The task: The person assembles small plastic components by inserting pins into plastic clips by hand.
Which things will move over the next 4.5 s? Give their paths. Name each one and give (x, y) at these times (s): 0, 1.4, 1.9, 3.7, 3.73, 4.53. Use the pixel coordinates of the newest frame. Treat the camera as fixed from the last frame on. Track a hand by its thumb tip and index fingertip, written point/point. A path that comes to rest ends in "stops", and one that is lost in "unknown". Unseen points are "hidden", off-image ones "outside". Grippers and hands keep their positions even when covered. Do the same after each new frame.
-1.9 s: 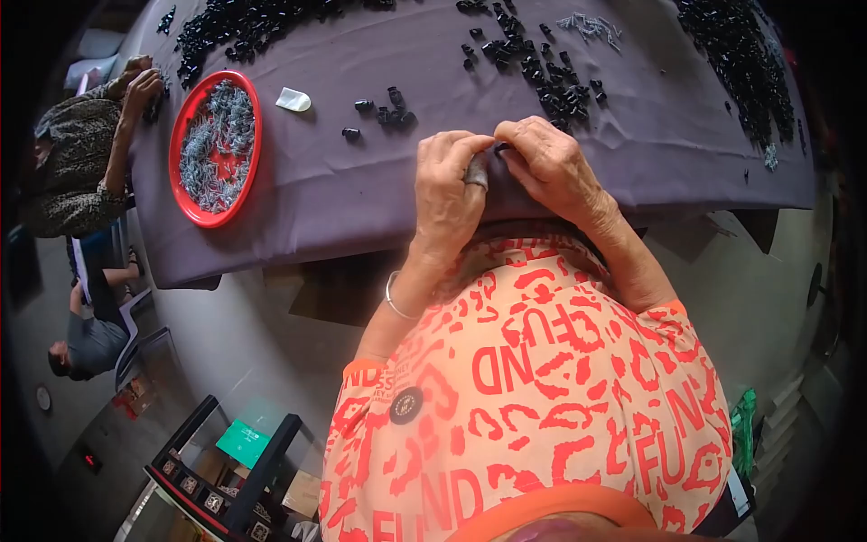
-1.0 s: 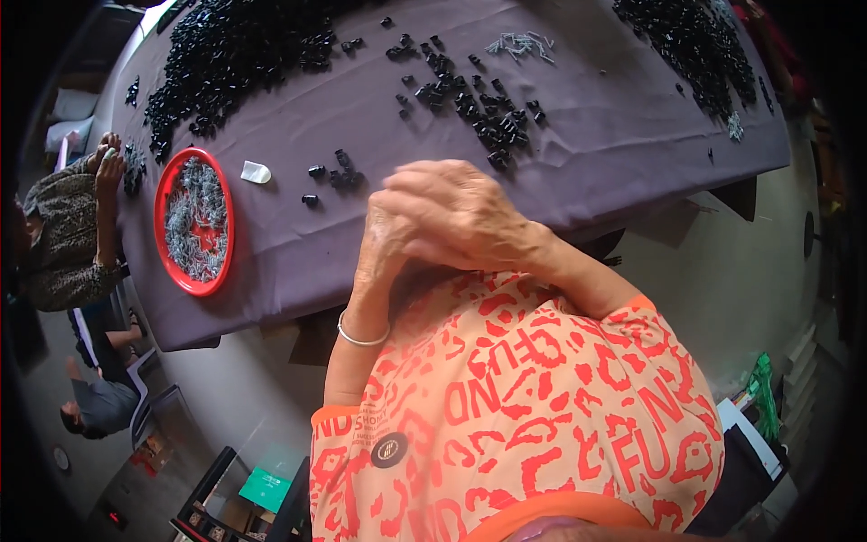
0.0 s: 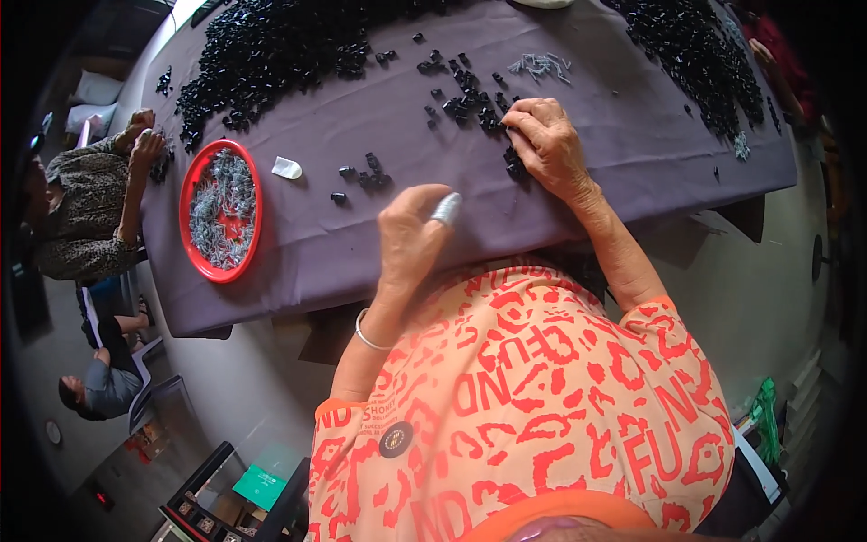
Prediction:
small gray pin: hidden hidden (551, 96) (524, 133) (521, 135) hidden
left hand: (446, 207)/(443, 191) (452, 171)/(454, 147) (453, 139)/(450, 125) (471, 115)/(472, 107) (471, 117)/(472, 110) (473, 104)/(471, 98)
right hand: (511, 132)/(505, 119) (531, 88)/(539, 84) (556, 95)/(555, 87) (534, 135)/(534, 132) (534, 136)/(533, 133) (515, 132)/(514, 130)

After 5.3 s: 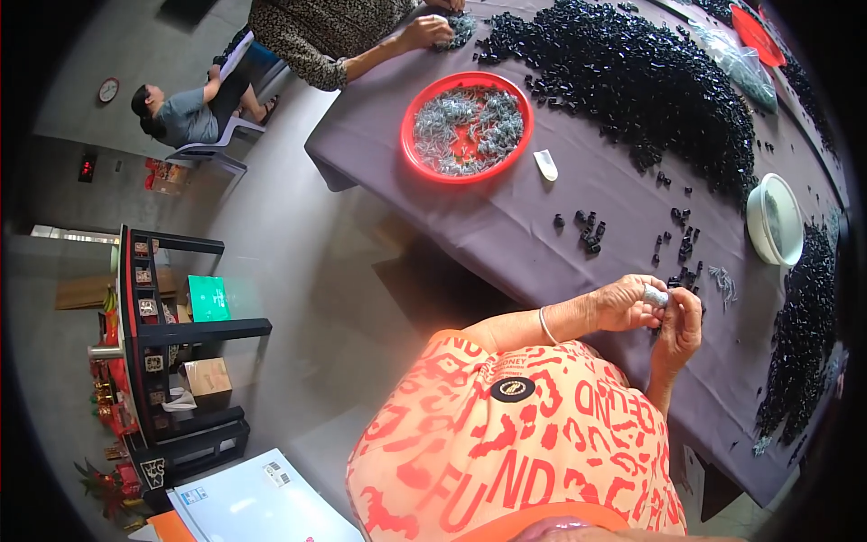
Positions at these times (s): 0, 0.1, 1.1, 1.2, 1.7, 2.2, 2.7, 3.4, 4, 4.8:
black plastic clip: hidden hidden (659, 289) (660, 295) (645, 303) (644, 303) (639, 307) stops
small gray pin: hidden hidden (664, 295) (664, 298) (651, 305) (648, 306) (643, 309) stops
left hand: (661, 293)/(664, 289) (659, 289)/(663, 288) (652, 285)/(659, 285) (653, 291)/(659, 291) (637, 303)/(645, 298) (637, 301)/(644, 301) (630, 307)/(638, 304) (627, 312)/(633, 315) stops
right hand: (669, 303)/(673, 293) (668, 301)/(671, 291) (672, 301)/(675, 298) (668, 305)/(672, 301) (654, 313)/(659, 307) (654, 313)/(659, 307) (645, 317)/(650, 311) (639, 320)/(643, 316) (640, 322)/(650, 314) (652, 322)/(656, 313)

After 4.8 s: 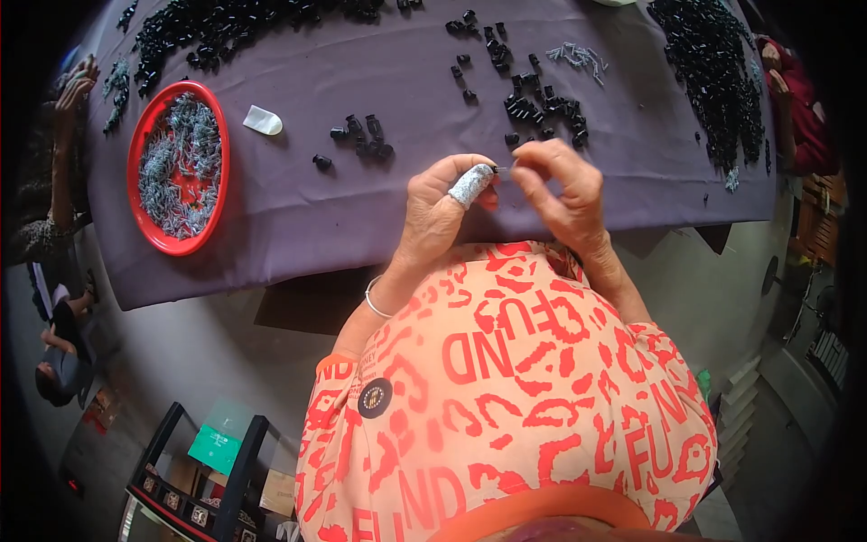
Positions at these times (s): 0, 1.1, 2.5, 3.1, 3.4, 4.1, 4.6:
small gray pin: (503, 168) (488, 152) hidden hidden hidden hidden hidden
black plastic clip: (512, 138) (524, 155) (503, 165) (500, 166) (490, 181) hidden hidden
left hand: (482, 173)/(492, 167) (469, 160)/(475, 152) (484, 174)/(487, 164) (487, 180)/(489, 166) (473, 183)/(482, 167) (490, 172)/(489, 176) (464, 201)/(465, 180)
right hand: (522, 165)/(520, 155) (527, 163)/(524, 145) (507, 173)/(506, 159) (505, 175)/(504, 161) (503, 177)/(496, 167) (501, 181)/(487, 155) (421, 215)/(405, 167)

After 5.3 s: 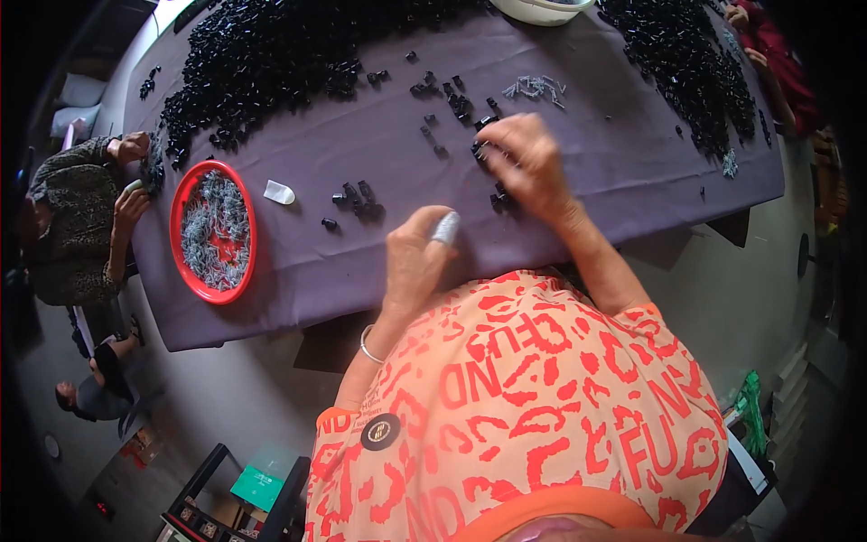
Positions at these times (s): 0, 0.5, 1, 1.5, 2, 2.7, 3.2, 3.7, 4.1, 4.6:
black plastic clip: hidden hidden (477, 175) (488, 199) hidden hidden hidden (465, 195) (469, 199) (473, 216)
small gray pin: hidden hidden hidden hidden hidden hidden hidden (556, 105) (524, 148) (478, 216)
left hand: (447, 229)/(450, 219) (417, 219)/(411, 203) (475, 190)/(471, 164) (477, 207)/(478, 189) (469, 201)/(465, 181) (461, 186)/(474, 177) (484, 205)/(487, 199) (456, 200)/(462, 195) (458, 207)/(464, 199) (465, 226)/(467, 213)
right hand: (484, 158)/(478, 145) (490, 129)/(488, 118) (492, 177)/(493, 167) (522, 130)/(523, 124) (492, 111)/(492, 101) (482, 191)/(485, 181) (494, 200)/(494, 194) (565, 110)/(567, 102) (532, 148)/(534, 143) (489, 214)/(486, 208)

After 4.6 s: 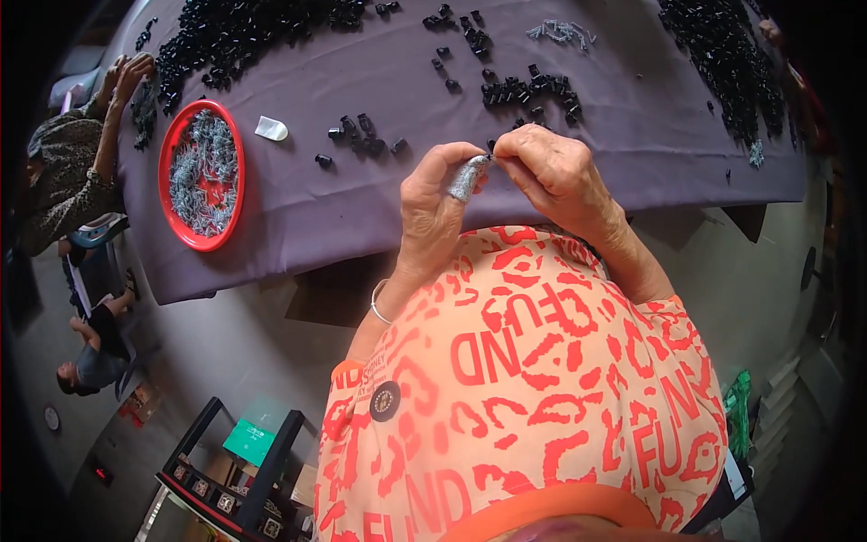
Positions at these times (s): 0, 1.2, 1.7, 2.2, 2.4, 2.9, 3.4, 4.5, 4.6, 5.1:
black plastic clip: (486, 159) (472, 198) (466, 187) (466, 185) (465, 185) (463, 169) (484, 178) (486, 166) hidden hidden
small gray pin: (492, 159) (477, 198) (472, 185) (472, 183) (471, 181) (469, 166) (489, 176) hidden hidden hidden
black plastic clip: hidden (456, 137) (456, 137) (446, 132) (451, 132) (462, 145) (481, 172) (476, 171) hidden hidden
left hand: (477, 169)/(480, 155) (462, 197)/(469, 192) (454, 189)/(463, 185) (452, 188)/(461, 181) (451, 187)/(459, 180) (452, 176)/(457, 169) (473, 186)/(476, 176) (478, 174)/(480, 159) (475, 171)/(477, 155) (470, 167)/(475, 158)
right hand: (505, 158)/(502, 149) (531, 152)/(527, 142) (513, 142)/(503, 129) (491, 136)/(481, 121) (498, 137)/(489, 119) (507, 157)/(492, 137) (513, 177)/(503, 165) (502, 171)/(495, 159) (499, 167)/(488, 156) (493, 168)/(471, 140)

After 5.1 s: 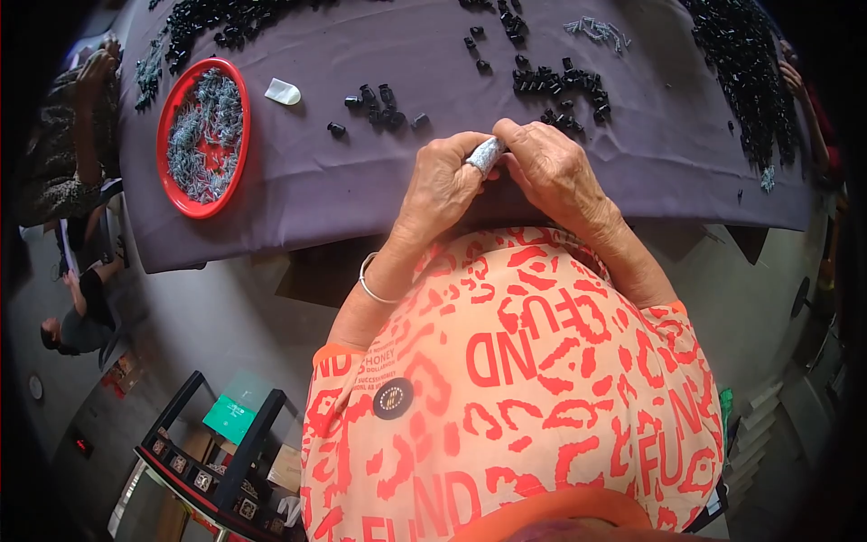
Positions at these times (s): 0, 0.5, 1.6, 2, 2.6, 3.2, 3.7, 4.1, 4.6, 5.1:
black plastic clip: hidden hidden hidden hidden hidden (561, 110) (543, 135) (528, 133) (510, 132) (492, 131)
left hand: (489, 154)/(494, 147) (495, 154)/(495, 152) (488, 154)/(491, 151) (415, 134)/(417, 118) (499, 152)/(510, 137) (514, 103)/(525, 86) (525, 133)/(535, 133) (490, 135)/(497, 125) (485, 146)/(487, 135) (480, 138)/(486, 117)
right hand: (513, 158)/(495, 126) (513, 164)/(500, 136) (505, 102)/(501, 87) (578, 95)/(575, 86) (590, 109)/(589, 95) (566, 117)/(569, 104) (551, 136)/(556, 118) (587, 53)/(588, 43) (607, 66)/(607, 55) (585, 57)/(589, 55)

